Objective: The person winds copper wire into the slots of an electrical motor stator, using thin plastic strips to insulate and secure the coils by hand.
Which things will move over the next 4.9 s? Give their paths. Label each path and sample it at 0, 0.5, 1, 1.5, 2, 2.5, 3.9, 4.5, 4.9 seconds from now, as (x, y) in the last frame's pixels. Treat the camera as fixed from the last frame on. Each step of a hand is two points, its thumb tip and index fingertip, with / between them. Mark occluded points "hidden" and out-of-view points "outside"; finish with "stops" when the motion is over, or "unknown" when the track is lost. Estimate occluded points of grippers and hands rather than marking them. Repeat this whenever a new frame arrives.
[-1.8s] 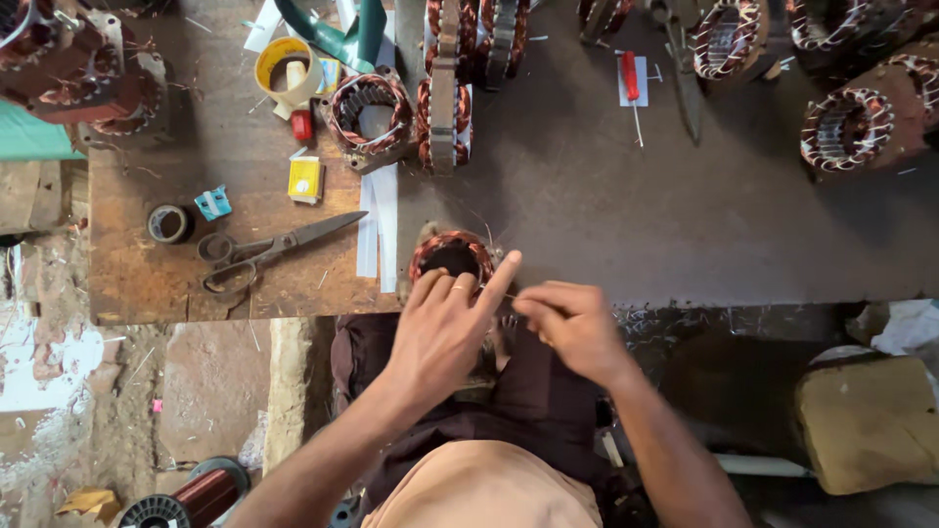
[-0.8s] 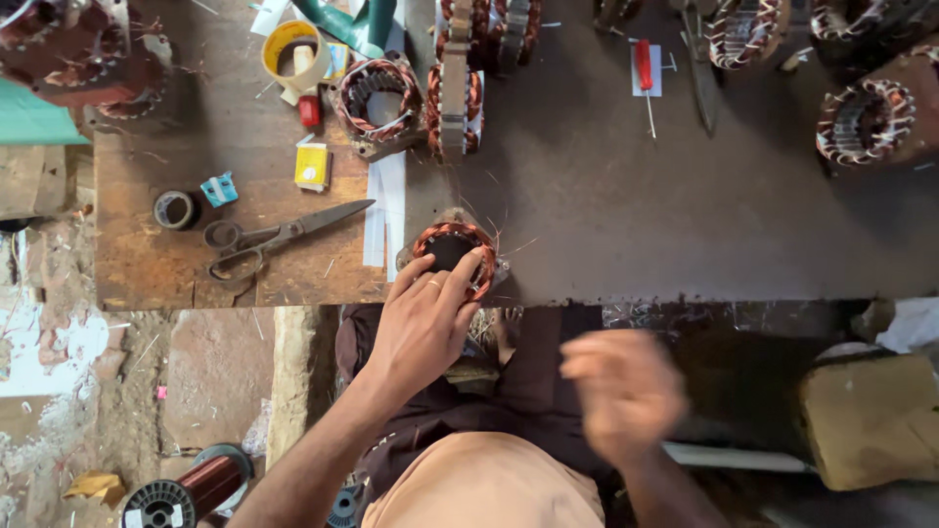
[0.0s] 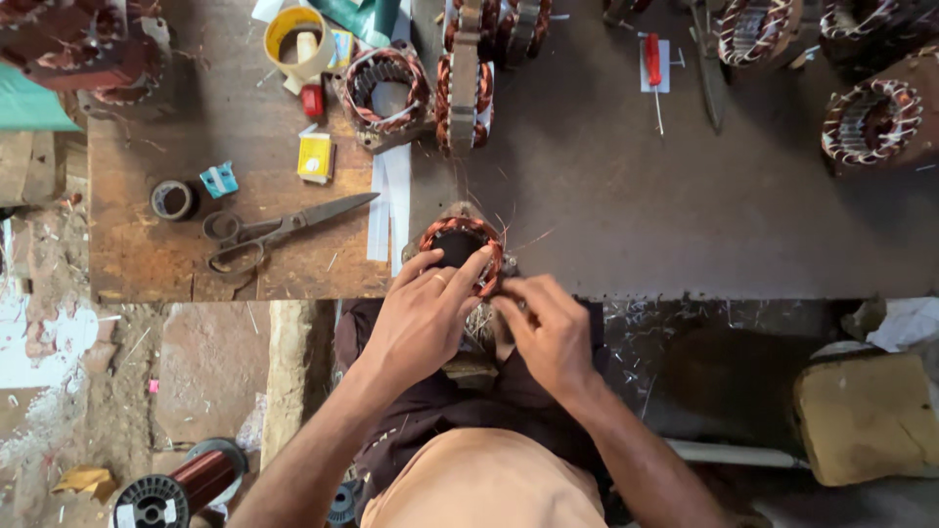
left hand: (473, 305)/(485, 246) (469, 304)/(483, 250) (472, 306)/(486, 252) (471, 307)/(485, 253) (461, 308)/(488, 253) (472, 314)/(482, 296) (487, 310)/(473, 279) (473, 316)/(488, 284) (514, 335)/(532, 282)
right hand: (499, 300)/(507, 284) (540, 294)/(556, 271) (499, 301)/(504, 304) (549, 324)/(550, 322) (503, 321)/(499, 321) (518, 359)/(518, 348) (668, 291)/(666, 291) (551, 325)/(551, 314) (611, 306)/(607, 302)

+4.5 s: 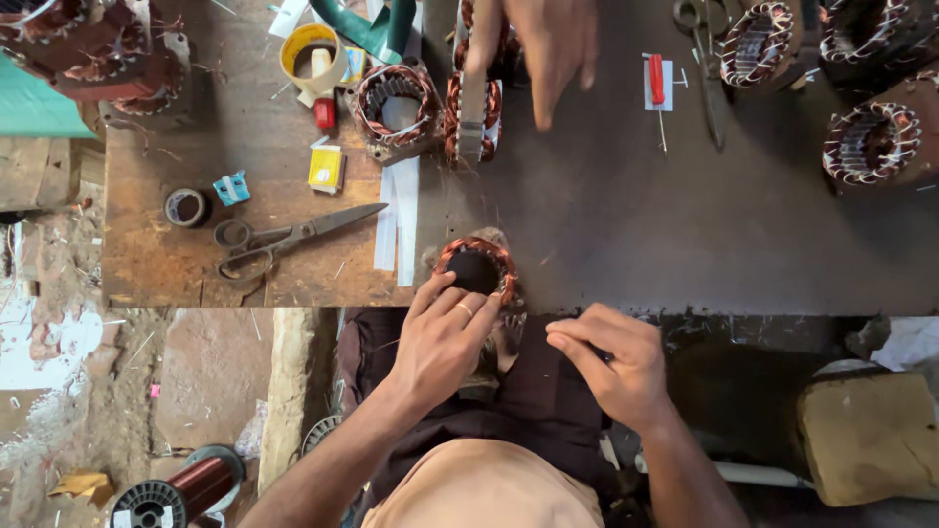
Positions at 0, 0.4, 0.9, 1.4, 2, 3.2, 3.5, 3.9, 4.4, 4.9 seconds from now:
left hand: (477, 323)/(493, 292) (518, 343)/(537, 292) (495, 302)/(503, 275) (498, 272)/(513, 256) (434, 345)/(429, 330) (486, 322)/(497, 317) (465, 314)/(473, 302) (474, 266)/(486, 255) (523, 240)/(538, 240) (457, 352)/(403, 261)
right hand: (554, 334)/(554, 324) (613, 317)/(609, 313) (543, 320)/(542, 285) (565, 300)/(568, 276) (515, 314)/(511, 305) (429, 220)/(427, 211) (479, 229)/(478, 227) (535, 230)/(506, 201) (562, 233)/(561, 229) (603, 256)/(599, 256)

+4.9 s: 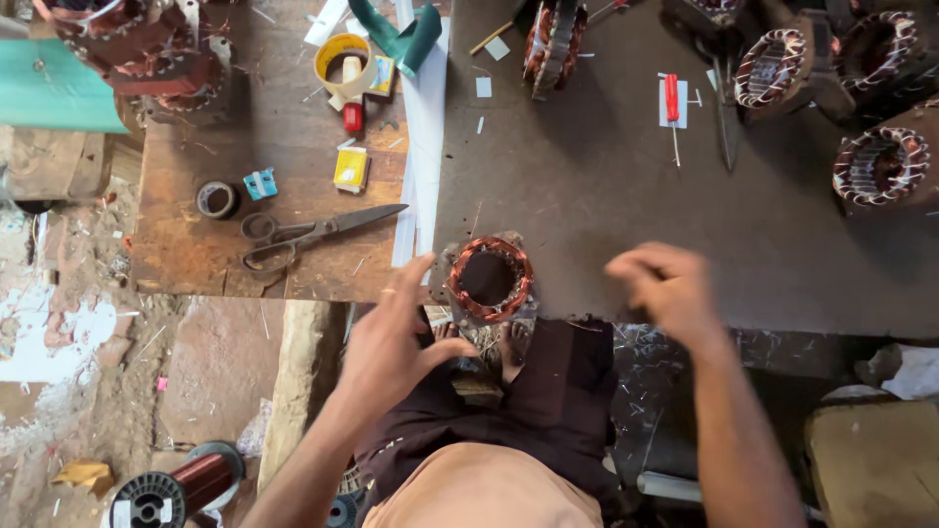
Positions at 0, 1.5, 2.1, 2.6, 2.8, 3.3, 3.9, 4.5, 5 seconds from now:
copper-wound motor stator: (490, 279) (490, 279) (490, 279) (490, 279) (490, 279) (490, 279) (490, 279) (548, 273) (547, 274)
white plastic insulation strip: (406, 221) (391, 224) (577, 357) hidden hidden hidden hidden hidden hidden
white plastic insulation strip: hidden (413, 224) (413, 224) (413, 224) (413, 224) (412, 223) (520, 435) (770, 295) (656, 281)
left hand: (472, 351)/(424, 260) (372, 328)/(374, 319) (552, 372)/(544, 354) (492, 370)/(483, 334) (500, 355)/(498, 340) (438, 314)/(408, 257) (503, 425)/(502, 418) (508, 339)/(534, 230) (522, 327)/(566, 232)
right hand: (617, 265)/(612, 266) (616, 310)/(620, 291) (589, 376)/(591, 362) (557, 356)/(555, 348) (540, 384)/(539, 374) (538, 376)/(536, 365) (533, 444)/(540, 406) (682, 280)/(689, 261) (586, 272)/(586, 253)

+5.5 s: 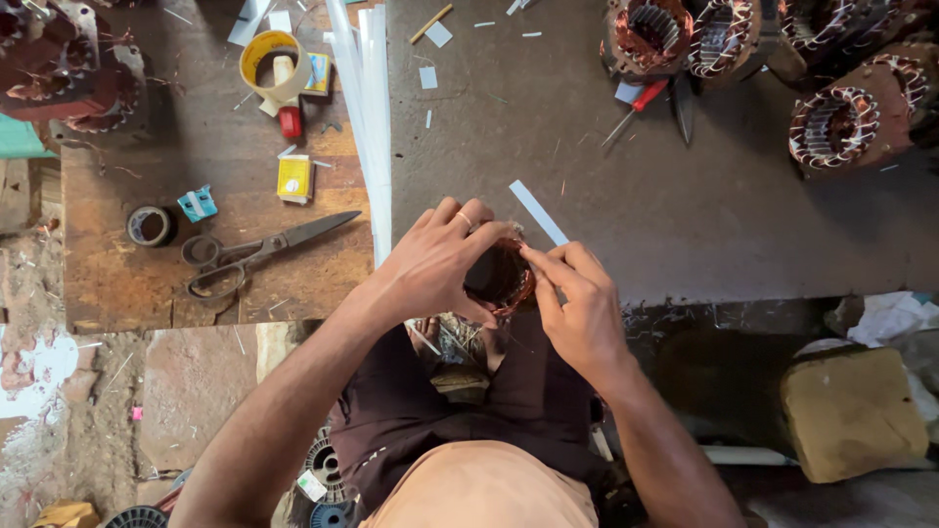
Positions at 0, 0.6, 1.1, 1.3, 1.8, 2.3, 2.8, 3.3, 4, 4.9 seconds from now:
copper-wound motor stator: (496, 276) (500, 270) (511, 273) (516, 278) (515, 284) (513, 280) (495, 277) (513, 274) stops
white plastic insulation strip: (555, 232) (588, 230) (611, 226) (597, 221) (566, 285) (520, 360) (541, 305) hidden hidden (555, 318)
left hand: (486, 327)/(515, 229) (505, 318)/(504, 223) (506, 342)/(512, 224) (527, 332)/(529, 235) (535, 251)/(529, 238) (511, 315)/(527, 234) (487, 330)/(504, 233) (523, 339)/(490, 220) (531, 317)/(529, 238) (517, 313)/(531, 241)
right hand: (538, 272)/(527, 246) (542, 274)/(538, 260) (555, 268)/(547, 250) (557, 270)/(548, 246) (555, 263)/(543, 243) (539, 311)/(547, 252) (542, 284)/(540, 273) (558, 274)/(548, 250) (557, 269)/(549, 250) (552, 274)/(545, 250)

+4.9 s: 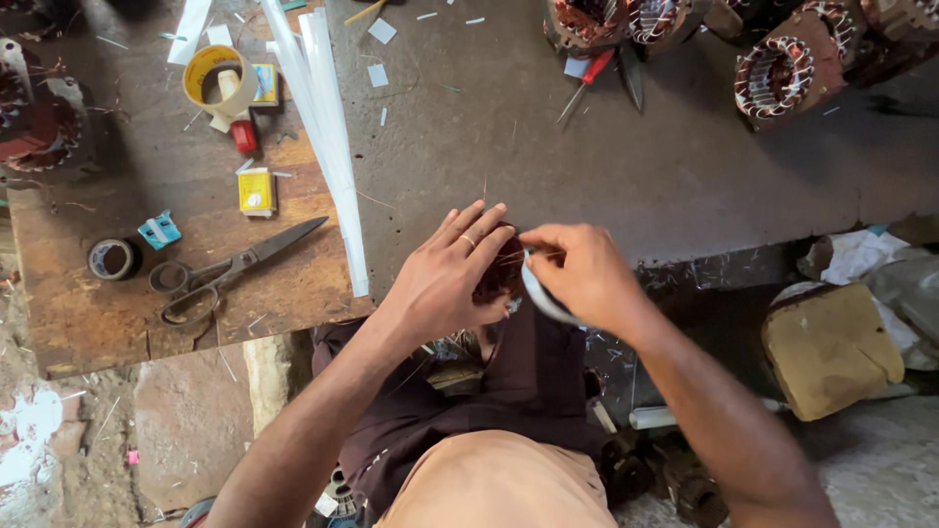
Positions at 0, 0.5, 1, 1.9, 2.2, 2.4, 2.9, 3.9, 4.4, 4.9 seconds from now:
white plastic insulation strip: (540, 299) (500, 329) hidden hidden (538, 300) (528, 302) (514, 311) (524, 287) (529, 274) (522, 267)
left hand: (502, 299)/(506, 226) (495, 301)/(512, 225) (484, 311)/(487, 215) (485, 224)/(479, 222) (505, 318)/(493, 209) (506, 312)/(523, 217) (506, 299)/(519, 220) (496, 314)/(487, 222) (508, 297)/(482, 218) (502, 320)/(487, 216)
right hand: (531, 256)/(522, 233) (516, 291)/(521, 240) (523, 265)/(520, 249) (542, 248)/(524, 231) (539, 263)/(523, 226) (536, 293)/(534, 241) (529, 296)/(530, 234) (534, 273)/(527, 252) (537, 265)/(525, 240) (537, 267)/(534, 247)

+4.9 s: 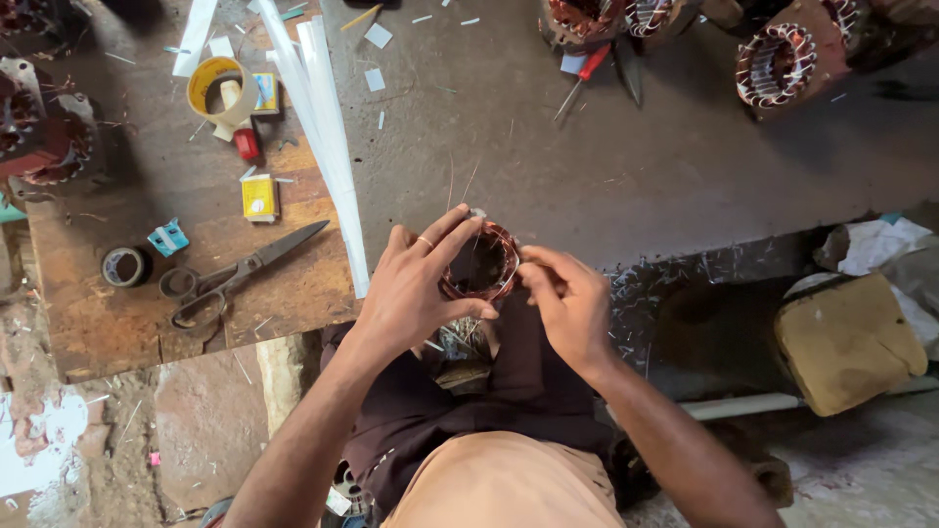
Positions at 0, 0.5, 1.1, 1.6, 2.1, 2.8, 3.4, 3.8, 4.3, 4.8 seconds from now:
left hand: (493, 322)/(475, 219) (508, 311)/(474, 216) (464, 233)/(461, 201) (371, 312)/(370, 307) (495, 248)/(492, 219) (444, 321)/(427, 286) (498, 312)/(517, 292) (521, 349)/(529, 363) (480, 306)/(505, 311) (486, 338)/(492, 315)
right hand: (527, 268)/(524, 248) (522, 292)/(510, 273) (497, 300)/(529, 228) (414, 273)/(458, 160) (574, 242)/(556, 204) (527, 290)/(536, 268) (554, 349)/(548, 344) (517, 338)/(502, 325) (512, 358)/(511, 350) (517, 350)/(517, 340)

